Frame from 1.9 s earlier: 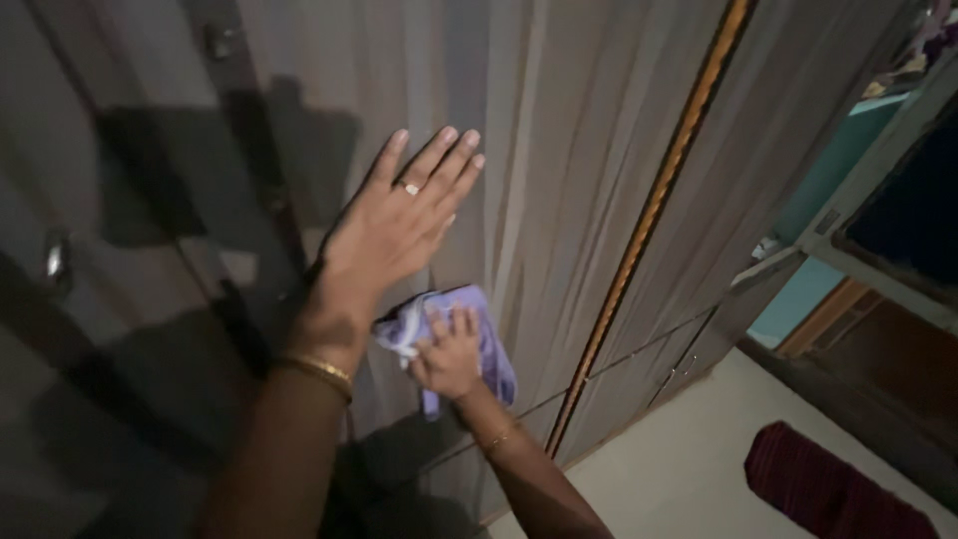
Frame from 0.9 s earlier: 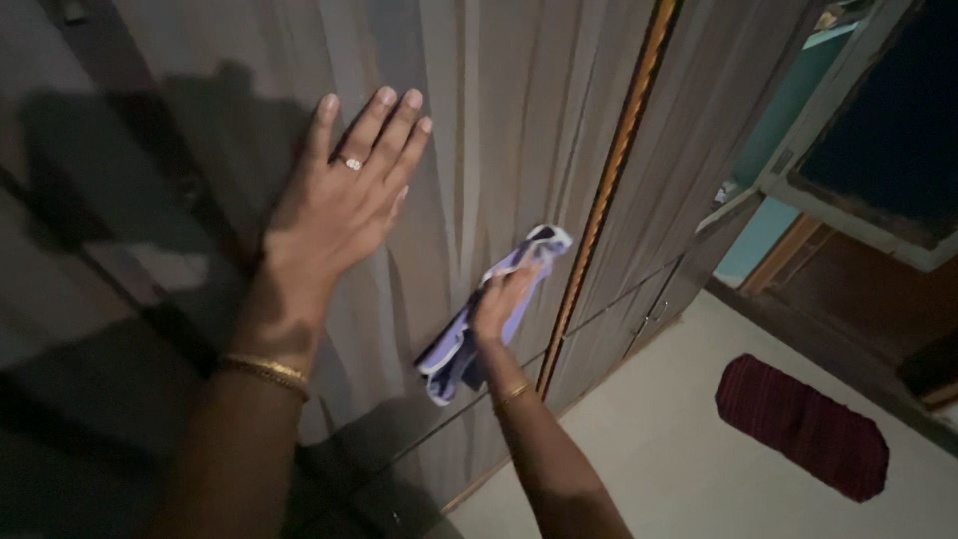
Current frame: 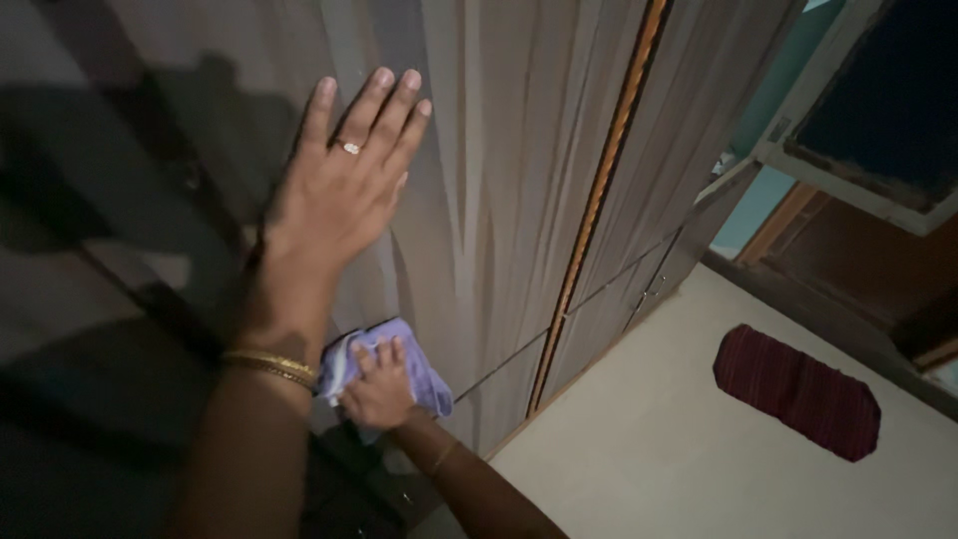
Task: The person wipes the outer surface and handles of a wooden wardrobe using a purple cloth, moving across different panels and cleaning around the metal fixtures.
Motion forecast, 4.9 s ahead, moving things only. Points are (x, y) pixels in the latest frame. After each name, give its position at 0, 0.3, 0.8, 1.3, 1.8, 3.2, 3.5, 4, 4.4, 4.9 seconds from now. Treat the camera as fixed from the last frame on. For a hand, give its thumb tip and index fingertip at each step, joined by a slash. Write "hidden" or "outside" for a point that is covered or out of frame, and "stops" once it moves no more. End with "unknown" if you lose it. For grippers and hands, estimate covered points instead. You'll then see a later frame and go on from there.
purple cloth with white trim: (383, 370) (427, 348) (475, 318) (470, 372) (430, 428) (363, 478) (375, 481) (458, 375) (422, 364) (470, 375)
left hand: (405, 168)/(424, 98) (388, 173)/(405, 104) (300, 208)/(311, 122) (82, 187)/(126, 116) (263, 242)/(271, 164) (362, 300)/(395, 242) (363, 307)/(396, 244) (356, 315)/(392, 251) (339, 314)/(372, 251) (335, 309)/(360, 253)
right hand: (340, 396)/(347, 380) (390, 347)/(401, 315) (496, 270)/(523, 254) (502, 328)/(519, 322) (476, 375)/(481, 368) (381, 437)/(408, 427) (409, 434)/(416, 426) (475, 335)/(487, 328) (428, 321)/(460, 306) (502, 329)/(507, 323)

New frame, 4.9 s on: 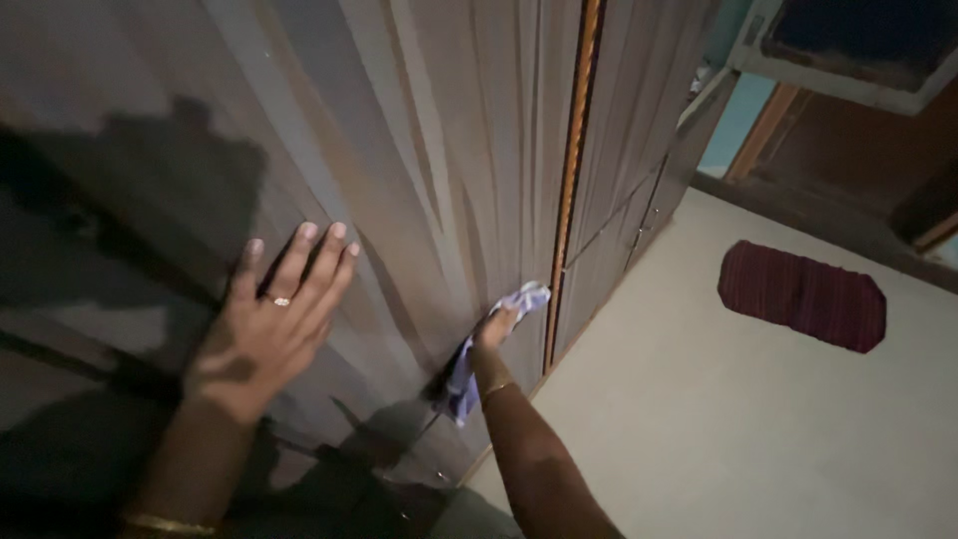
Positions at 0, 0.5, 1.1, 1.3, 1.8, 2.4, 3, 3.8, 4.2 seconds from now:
purple cloth with white trim: (485, 347) (484, 361) (400, 156) (172, 103) (328, 198) (307, 334) (184, 209) (154, 236) (126, 204)
left hand: (335, 311)/(349, 248) (339, 313)/(357, 247) (323, 312)/(350, 245) (332, 299)/(339, 254) (340, 330)/(339, 315) (216, 443)/(213, 412) (159, 382)/(135, 332) (179, 386)/(156, 339) (175, 392)/(152, 337)
right hand: (509, 297)/(513, 289) (509, 309)/(515, 303) (342, 137)/(349, 64) (136, 166)/(49, 92) (279, 201)/(250, 116) (266, 315)/(254, 258) (146, 101)/outside (68, 89)/outside (57, 65)/outside

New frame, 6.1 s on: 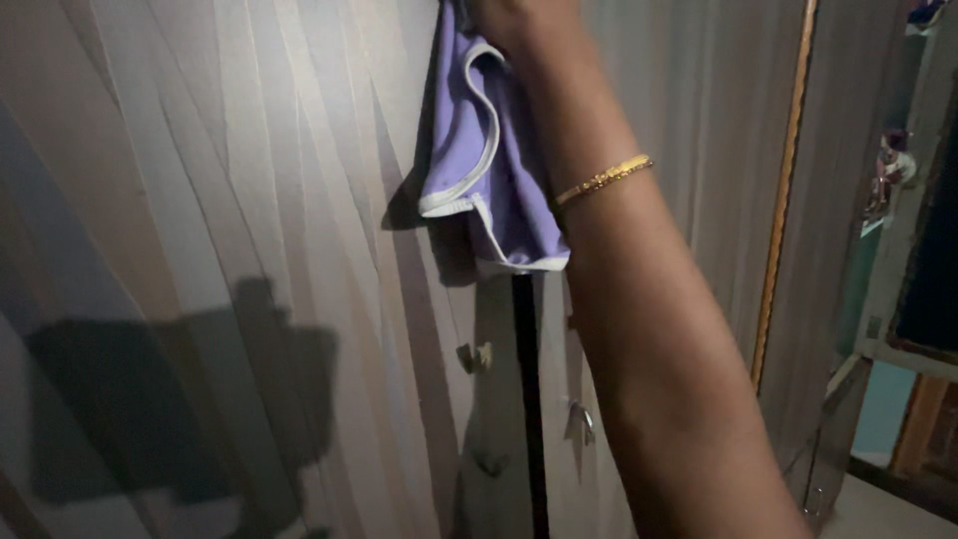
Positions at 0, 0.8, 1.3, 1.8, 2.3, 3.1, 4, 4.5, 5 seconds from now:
purple cloth with white trim: hidden (506, 200) (514, 215) (522, 232) (532, 251) (514, 245) (510, 297) (510, 342) (510, 331)

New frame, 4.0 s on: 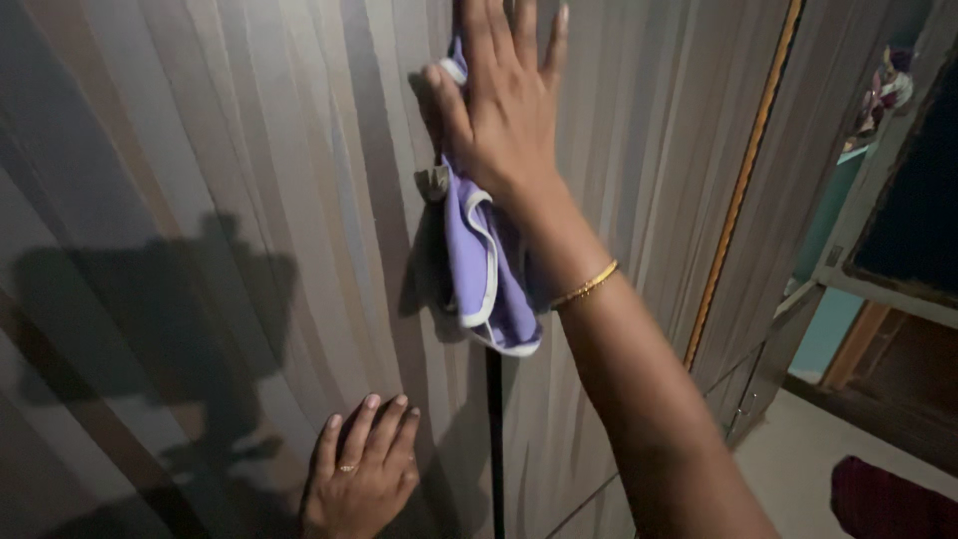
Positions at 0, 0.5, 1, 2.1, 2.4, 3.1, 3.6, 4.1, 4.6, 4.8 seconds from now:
purple cloth with white trim: (484, 210) (481, 254) (482, 244) (494, 337) (496, 343) (494, 372) (499, 409) (501, 412) (503, 410) (505, 422)
left hand: (407, 454)/(409, 416) (407, 458)/(409, 415) (408, 454)/(410, 413) (406, 458)/(408, 417) (413, 444)/(418, 397) (418, 428)/(428, 381) stops
right hand: (431, 74)/outside (448, 153)/(478, 68) (454, 149)/(485, 68) (460, 267)/(488, 198) (471, 281)/(497, 213) (477, 308)/(499, 246) (495, 369)/(501, 306) (498, 355)/(497, 328) (498, 346)/(497, 320) (497, 366)/(499, 337)

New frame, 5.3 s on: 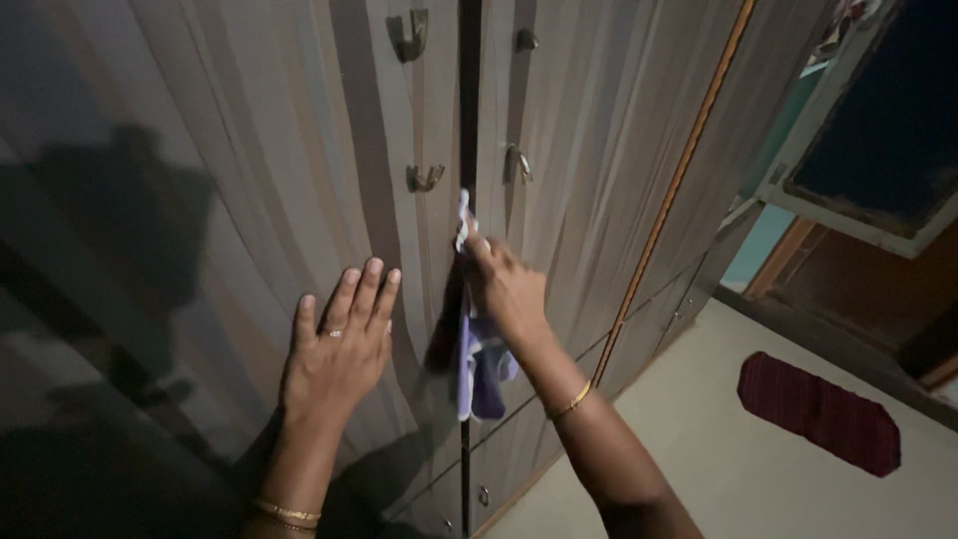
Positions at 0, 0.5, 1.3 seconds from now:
purple cloth with white trim: (479, 314) (469, 342) (465, 394)
right hand: (467, 262)/(470, 234) (470, 295)/(467, 267) (469, 362)/(463, 334)

